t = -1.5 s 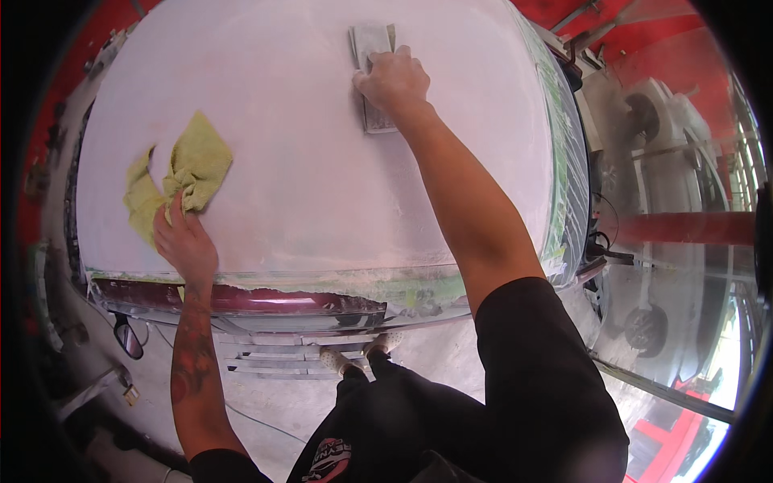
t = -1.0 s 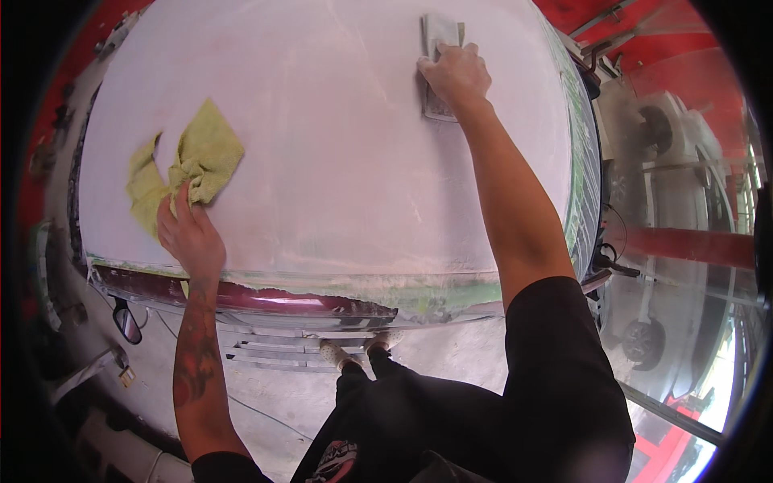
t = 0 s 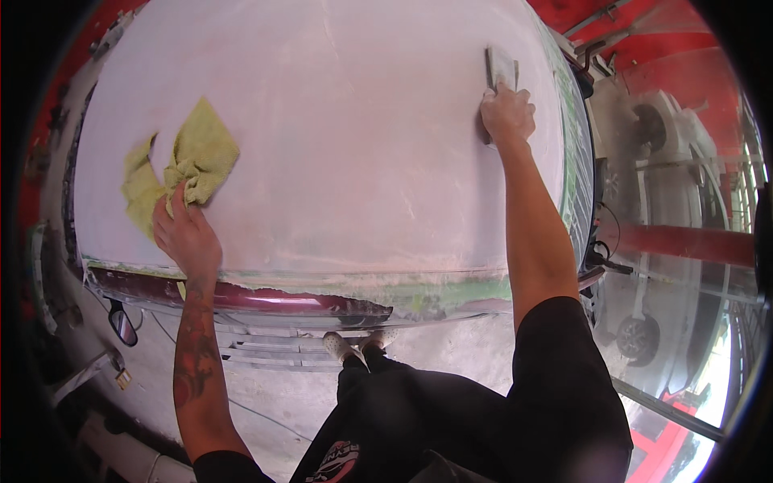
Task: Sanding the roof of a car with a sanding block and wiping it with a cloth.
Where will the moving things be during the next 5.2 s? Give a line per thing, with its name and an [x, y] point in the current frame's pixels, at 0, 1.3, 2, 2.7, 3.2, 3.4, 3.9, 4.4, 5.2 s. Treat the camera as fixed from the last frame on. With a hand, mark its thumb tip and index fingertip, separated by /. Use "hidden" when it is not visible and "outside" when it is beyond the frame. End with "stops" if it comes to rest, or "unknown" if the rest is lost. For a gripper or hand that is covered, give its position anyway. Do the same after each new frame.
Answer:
grey sanding block: [501, 89] [372, 145] [513, 171] [503, 179] [430, 136] [419, 144] [304, 143] [345, 106] [368, 57]
right hand: [484, 94]/[494, 81] [392, 189]/[389, 149] [490, 193]/[503, 167] [492, 210]/[514, 189] [431, 169]/[438, 134] [424, 178]/[421, 144] [322, 181]/[308, 142] [350, 140]/[356, 102] [376, 77]/[377, 52]

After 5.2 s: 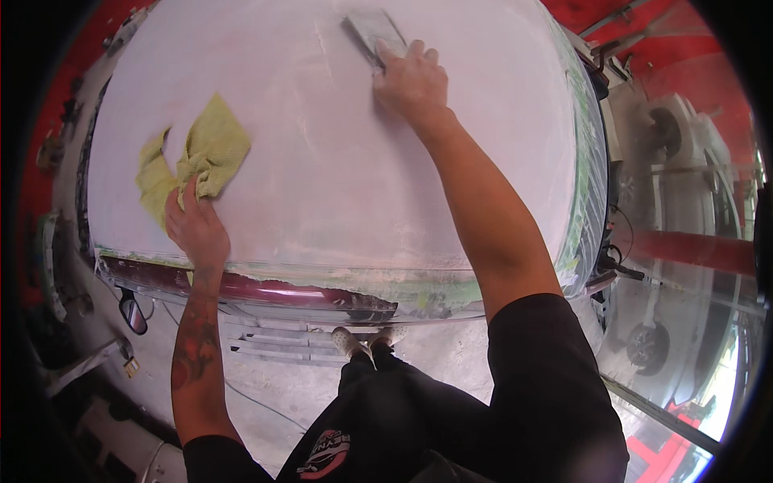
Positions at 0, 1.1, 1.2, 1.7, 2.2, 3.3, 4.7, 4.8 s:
grey sanding block: [386, 53] [351, 13] [402, 9] [404, 21] [414, 5] [478, 6] [410, 26] [486, 50]
right hand: [395, 73]/[397, 48] [367, 22]/[365, 7] [405, 23]/[405, 9] [416, 34]/[413, 18] [422, 18]/[421, 9] [475, 15]/[479, 12] [415, 39]/[420, 25] [476, 60]/[484, 44]

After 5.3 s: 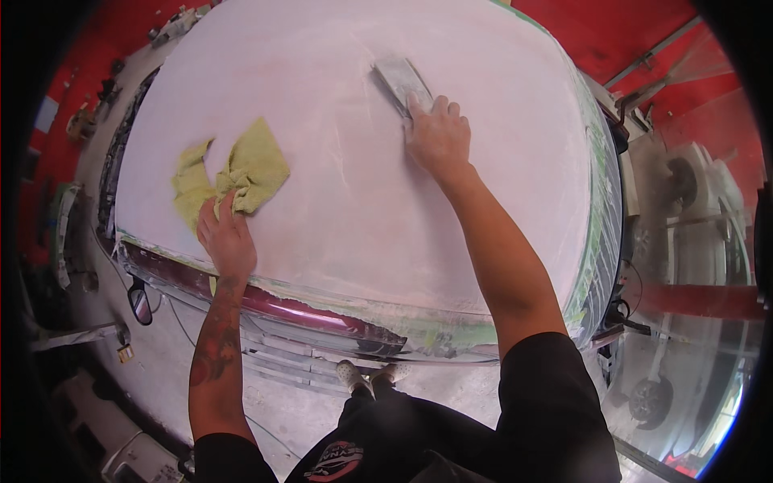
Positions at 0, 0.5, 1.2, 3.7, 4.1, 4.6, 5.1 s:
grey sanding block: [411, 99] [410, 122] [450, 166] [554, 201] stops
left hand: [234, 219]/[227, 193] [239, 217]/[232, 192] [236, 215]/[229, 189] [252, 210]/[243, 188] stops
right hand: [420, 126]/[425, 102] [420, 151]/[422, 122] [450, 200]/[460, 169] [543, 217]/[562, 204] stops

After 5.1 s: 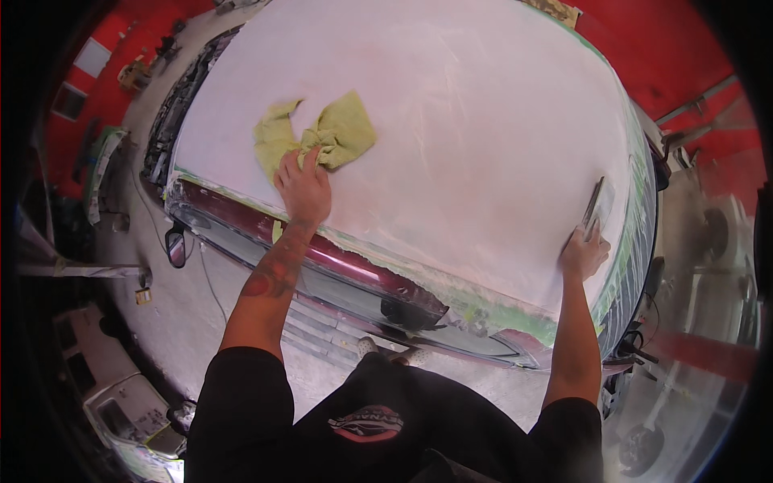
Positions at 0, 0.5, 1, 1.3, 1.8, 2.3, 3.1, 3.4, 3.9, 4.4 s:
grey sanding block: [595, 217] [594, 217] [595, 216] [594, 218] [517, 184] [492, 200] [580, 233] [561, 212] [546, 208] [519, 231]
left hand: [320, 171]/[317, 149] [318, 170]/[315, 147] [315, 169]/[313, 147] [314, 168]/[313, 145] [307, 162]/[305, 141] unknown
right hand: [580, 228]/[597, 221] [580, 228]/[597, 220] [579, 229]/[595, 220] [578, 227]/[595, 217] [507, 210]/[520, 187] [487, 230]/[503, 205] [560, 251]/[576, 235] [552, 237]/[566, 219] [544, 242]/[556, 219] [526, 266]/[534, 240]

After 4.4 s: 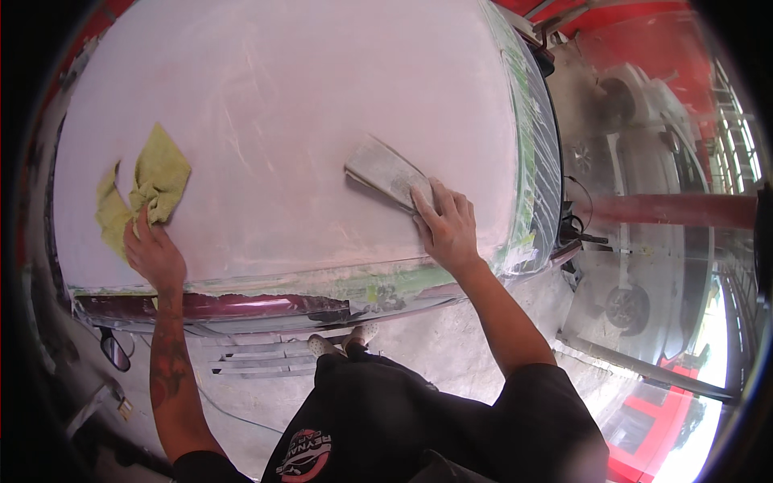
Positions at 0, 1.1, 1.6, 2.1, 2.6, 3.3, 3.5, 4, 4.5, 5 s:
grey sanding block: [396, 179] [374, 153] [308, 103] [311, 63] [432, 36] [309, 44] [422, 35] [358, 46] [457, 195] [168, 228]
yellow-green cloth: [145, 188] [145, 190] [148, 188] [151, 185] [149, 185] [145, 188] [145, 188] [144, 190] [151, 191] [121, 384]
left hand: [152, 225]/[140, 204] [158, 225]/[147, 202] [161, 221]/[150, 198] [159, 224]/[148, 200] [156, 227]/[146, 202] [153, 232]/[142, 209] [153, 233]/[141, 210] [155, 230]/[143, 208] [176, 212]/[163, 194] [125, 417]/[117, 407]
right hand: [421, 213]/[417, 182] [401, 188]/[398, 158] [324, 137]/[322, 106] [331, 81]/[332, 60] [423, 55]/[430, 38] [331, 56]/[327, 43] [420, 52]/[424, 38] [368, 73]/[372, 51] [453, 214]/[466, 186] [187, 253]/[168, 221]

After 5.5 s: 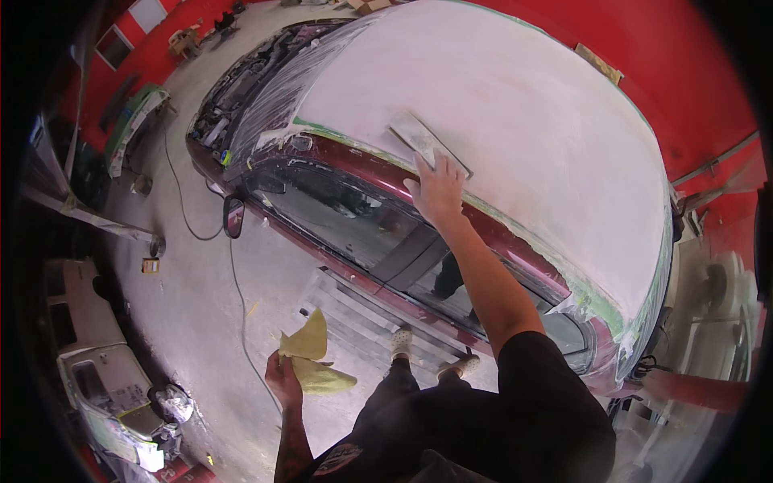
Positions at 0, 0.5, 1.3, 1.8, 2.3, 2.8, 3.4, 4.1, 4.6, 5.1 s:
yellow-green cloth: [312, 357] [465, 212] [589, 212] [635, 301] [626, 346] [629, 284] [512, 141] [644, 261] [644, 306] [537, 115]
left hand: [285, 355]/[284, 349] [395, 230]/[391, 206] [491, 195]/[479, 176] [488, 194]/[474, 176] [489, 197]/[477, 179] [494, 206]/[483, 186] [490, 214]/[482, 193] [480, 204]/[473, 185] [484, 208]/[476, 187] [487, 220]/[478, 198]
right hand: [412, 188]/[416, 161] [464, 213]/[481, 183] [569, 224]/[585, 204] [624, 300]/[637, 298] [628, 348]/[632, 350] [636, 291]/[643, 274] [479, 134]/[481, 112] [641, 247]/[652, 245] [644, 295]/[654, 290] [514, 103]/[512, 84]

